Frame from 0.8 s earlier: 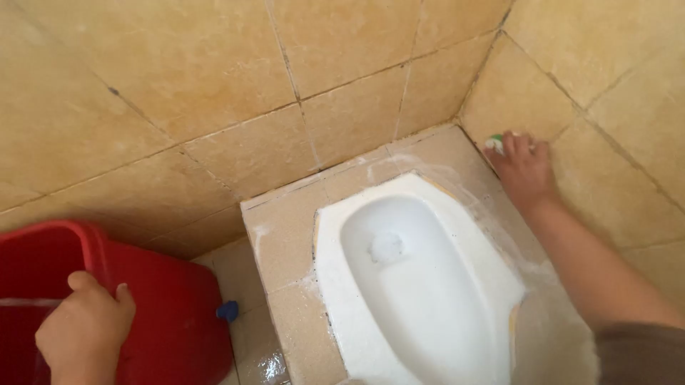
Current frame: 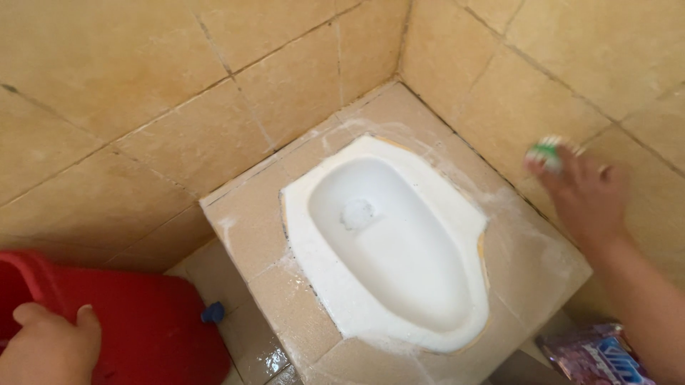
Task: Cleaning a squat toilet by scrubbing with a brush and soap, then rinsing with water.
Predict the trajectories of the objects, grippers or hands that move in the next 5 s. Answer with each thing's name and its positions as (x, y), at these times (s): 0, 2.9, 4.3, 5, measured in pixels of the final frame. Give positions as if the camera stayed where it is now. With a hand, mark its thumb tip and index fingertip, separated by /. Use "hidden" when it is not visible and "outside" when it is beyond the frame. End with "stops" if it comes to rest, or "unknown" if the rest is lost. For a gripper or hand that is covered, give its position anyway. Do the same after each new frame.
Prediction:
green and white scrub brush: (550, 156) (462, 131) (349, 97) (327, 124)
left hand: (84, 312)/(35, 334) (61, 280)/(30, 291) (10, 324)/outside (54, 301)/(8, 322)
right hand: (557, 180)/(539, 167) (446, 141)/(458, 126) (339, 117)/(339, 101) (318, 140)/(318, 122)

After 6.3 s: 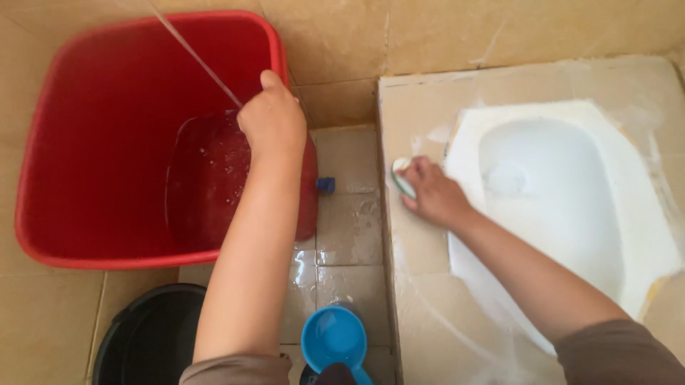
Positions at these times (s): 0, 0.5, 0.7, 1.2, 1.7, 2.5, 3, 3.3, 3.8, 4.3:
green and white scrub brush: (405, 178) (433, 203) (405, 255) (400, 273) (386, 257) (381, 134) (386, 204) (429, 219) (413, 237) (384, 311)
left hand: (297, 96)/(273, 92) (292, 101)/(278, 97) (293, 103)/(278, 96) (294, 108)/(283, 102) (295, 108)/(286, 105) (286, 117)/(280, 115) (282, 113)/(276, 112) (291, 115)/(281, 113) (295, 132)/(280, 123) (379, 274)/(381, 259)
right hand: (403, 197)/(400, 171) (419, 227)/(424, 200) (404, 273)/(405, 245) (397, 290)/(389, 262) (391, 283)/(385, 256) (373, 156)/(375, 132) (378, 225)/(378, 197) (418, 233)/(426, 206) (404, 257)/(405, 228) (393, 345)/(376, 318)

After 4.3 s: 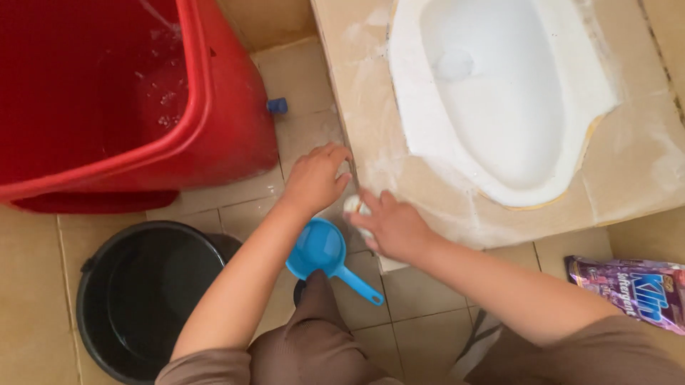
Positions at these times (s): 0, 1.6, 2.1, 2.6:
green and white scrub brush: (360, 214) (645, 241) outside outside
left hand: (347, 177)/(347, 160) (397, 206)/(388, 191) unknown
right hand: (374, 245)/(353, 222) (626, 254)/(671, 237) outside outside

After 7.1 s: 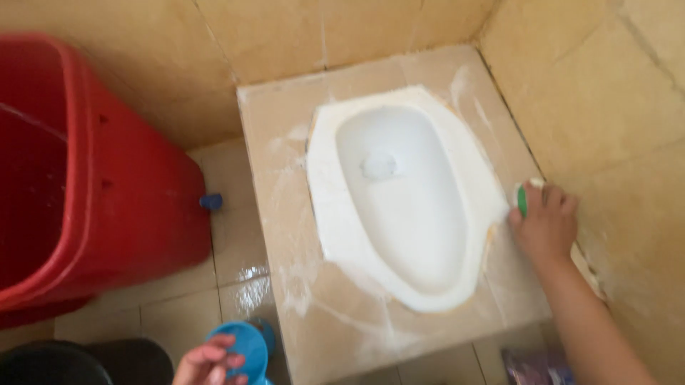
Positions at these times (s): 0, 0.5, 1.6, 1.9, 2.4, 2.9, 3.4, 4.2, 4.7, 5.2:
green and white scrub brush: (530, 199) (459, 314) (361, 293) (338, 286) (338, 220) (313, 218) (321, 171) (313, 320) (435, 331) (590, 273)
right hand: (511, 211)/(524, 185) (458, 326)/(459, 299) (357, 325)/(344, 297) (334, 314)/(319, 286) (330, 250)/(326, 222) (313, 238)/(305, 212) (314, 193)/(310, 168) (318, 354)/(305, 326) (440, 358)/(429, 326) (568, 294)/(579, 265)

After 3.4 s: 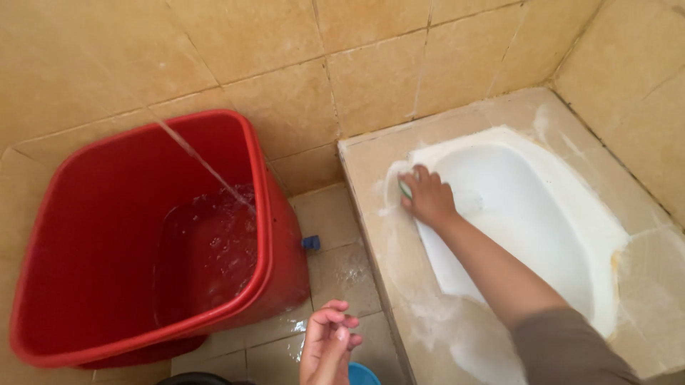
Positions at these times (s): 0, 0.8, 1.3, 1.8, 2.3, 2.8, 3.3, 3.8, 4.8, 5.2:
green and white scrub brush: (408, 185) (429, 323) (561, 341) outside (680, 286) (632, 226) (612, 226) (606, 213) (679, 306) (644, 331)
left hand: (345, 331)/(340, 317) (378, 324)/(376, 310) (352, 327)/(348, 314) (341, 320)/(337, 311) (316, 349)/(314, 341) outside/(379, 374) outside outside (384, 320)/(382, 307) (392, 314)/(389, 300)
right hand: (401, 206)/(397, 183) (425, 353)/(411, 325) (544, 361)/(530, 329) (668, 299)/(676, 270) (642, 294)/(645, 265) (600, 245)/(605, 220) (585, 241)/(591, 216) (581, 228)/(588, 202) (653, 310)/(661, 281) (614, 345)/(619, 317)

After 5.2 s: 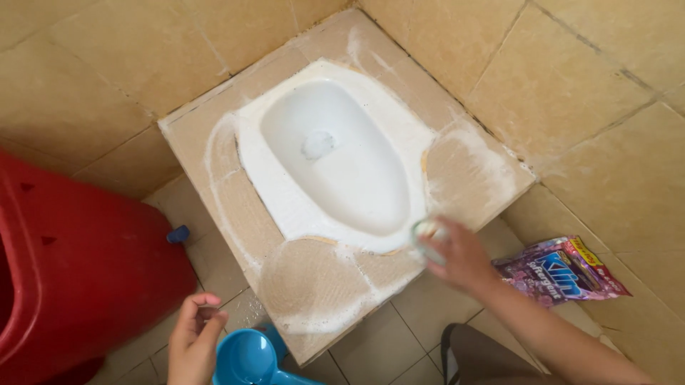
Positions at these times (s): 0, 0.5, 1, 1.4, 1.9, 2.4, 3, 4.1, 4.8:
green and white scrub brush: (430, 241) (491, 194) (224, 337) outside outside outside stops
blue plastic water dipper: (247, 359) (247, 359) (247, 359) (247, 359) (247, 359) (247, 359) (247, 359) (247, 359) (194, 376)
left hand: (222, 316)/(216, 304) (209, 329)/(202, 318) (175, 364)/(164, 352) outside outside outside outside (296, 307)/(294, 308) (199, 321)/(202, 320)
right hand: (431, 255)/(428, 230) (472, 219)/(477, 194) (305, 324)/(279, 309) (279, 359)/(247, 353) (277, 352)/(243, 346) (251, 361)/(219, 352) (216, 372)/(218, 367) (284, 368)/(277, 354) (269, 384)/outside

